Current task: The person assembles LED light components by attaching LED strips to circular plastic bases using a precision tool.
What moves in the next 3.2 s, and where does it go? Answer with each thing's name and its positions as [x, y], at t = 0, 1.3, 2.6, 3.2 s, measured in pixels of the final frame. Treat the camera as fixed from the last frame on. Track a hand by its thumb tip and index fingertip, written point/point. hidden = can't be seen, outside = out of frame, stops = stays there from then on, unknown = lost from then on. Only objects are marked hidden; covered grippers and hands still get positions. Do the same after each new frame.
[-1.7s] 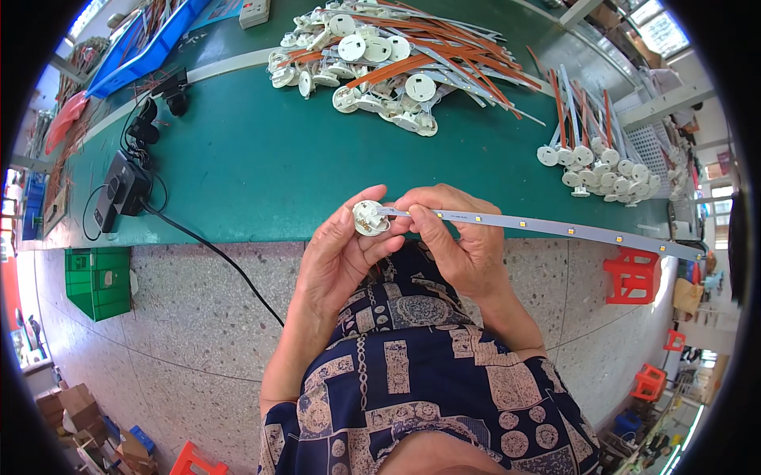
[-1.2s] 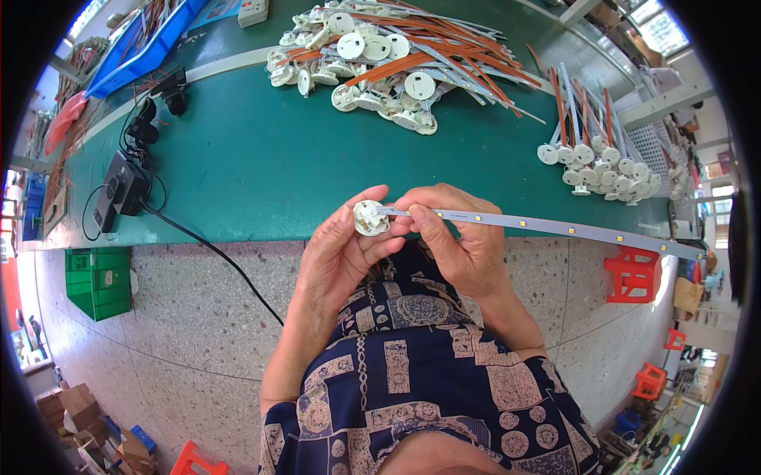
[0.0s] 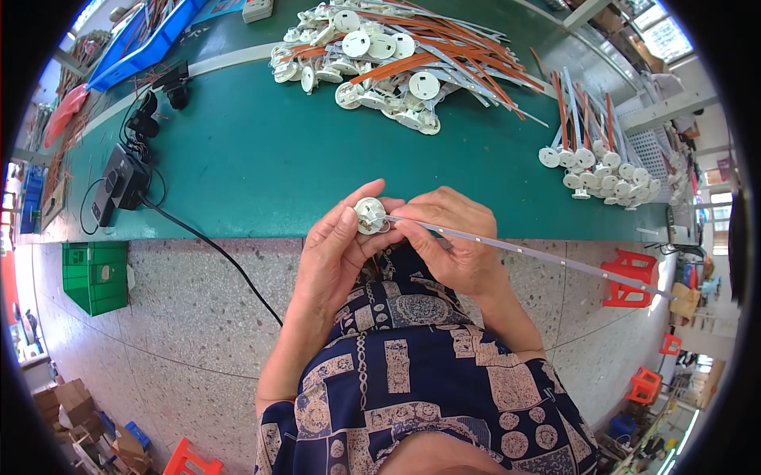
LED strip with round white base: [515, 248] [479, 117] [654, 114] [624, 117]
left hand: [346, 205]/[378, 186] [340, 206]/[361, 185] [462, 200]/[463, 177] [436, 187]/[438, 165]
right hand: [399, 224]/[399, 213] [381, 194]/[378, 193] [621, 173]/[610, 184] [637, 150]/[636, 143]

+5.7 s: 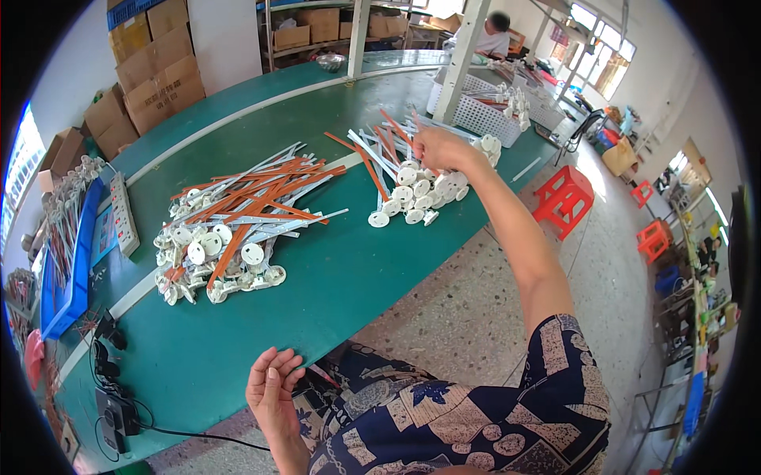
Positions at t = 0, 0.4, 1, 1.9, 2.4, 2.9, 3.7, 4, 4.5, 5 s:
bunch of orange and white LED strips with bases: hidden hidden [232, 191] [231, 184] [223, 175] [199, 232] [199, 290] stops
right hand: [429, 164]/[422, 157] [422, 161]/[420, 160] [325, 179]/[323, 177] [248, 192]/[241, 175] [234, 173]/[229, 165] [225, 207]/[212, 199] [251, 267]/[241, 261] [230, 273]/[223, 272] [207, 279]/[202, 277] [216, 270]/[210, 272]

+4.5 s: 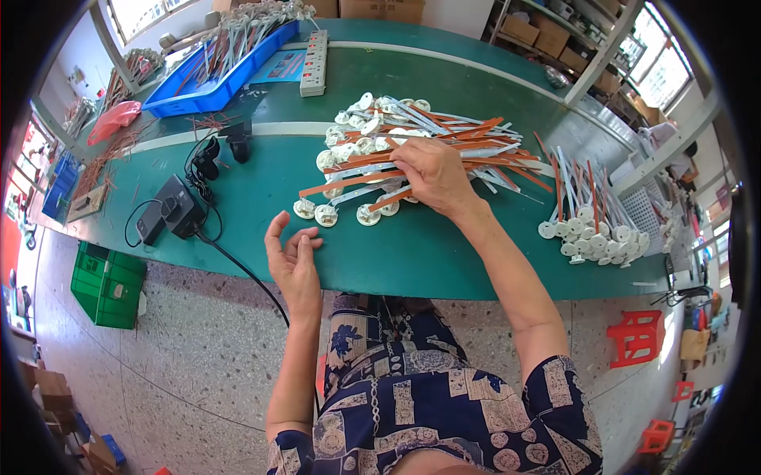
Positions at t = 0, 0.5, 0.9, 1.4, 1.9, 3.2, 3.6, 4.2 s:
orange-backed LED strip with round white base: [353, 182] [365, 188] [353, 196] [370, 218] [430, 262] [506, 256] [518, 270] [517, 255]
orange strip without a base: hidden [397, 138] [441, 215] [448, 189] stops
left hand: [306, 236]/[286, 215] [312, 211]/[308, 201] [294, 218]/[290, 216] [285, 248]/[280, 244] [297, 291]/[292, 280] [385, 262]/[414, 255] [393, 262]/[411, 245] [384, 256]/[412, 249]
right hand: [401, 163]/[399, 159] [410, 164]/[403, 160] [412, 165]/[409, 160] [399, 278]/[401, 261] [404, 318]/[379, 261] [425, 270]/[424, 249] [442, 257]/[440, 251] [443, 255]/[433, 257]

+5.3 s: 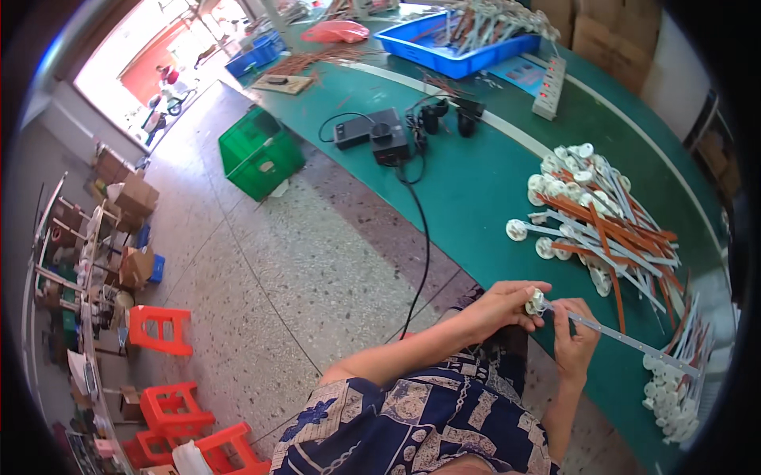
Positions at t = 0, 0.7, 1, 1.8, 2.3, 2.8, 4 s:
orange-backed LED strip with round white base: [612, 334] [609, 332] [614, 308] [601, 349] [587, 372] [584, 376] [621, 257]
left hand: [532, 288]/[548, 290] [532, 290]/[544, 290] [529, 289]/[542, 288] [535, 293]/[547, 292] [519, 294]/[538, 286] [522, 296]/[539, 289] [522, 266]/[544, 279]
right hand: [558, 307]/[558, 306] [547, 303]/[546, 305] [546, 295]/[547, 303] [551, 305]/[551, 309] [541, 307]/[542, 305] [540, 311]/[544, 309] [546, 283]/[552, 305]

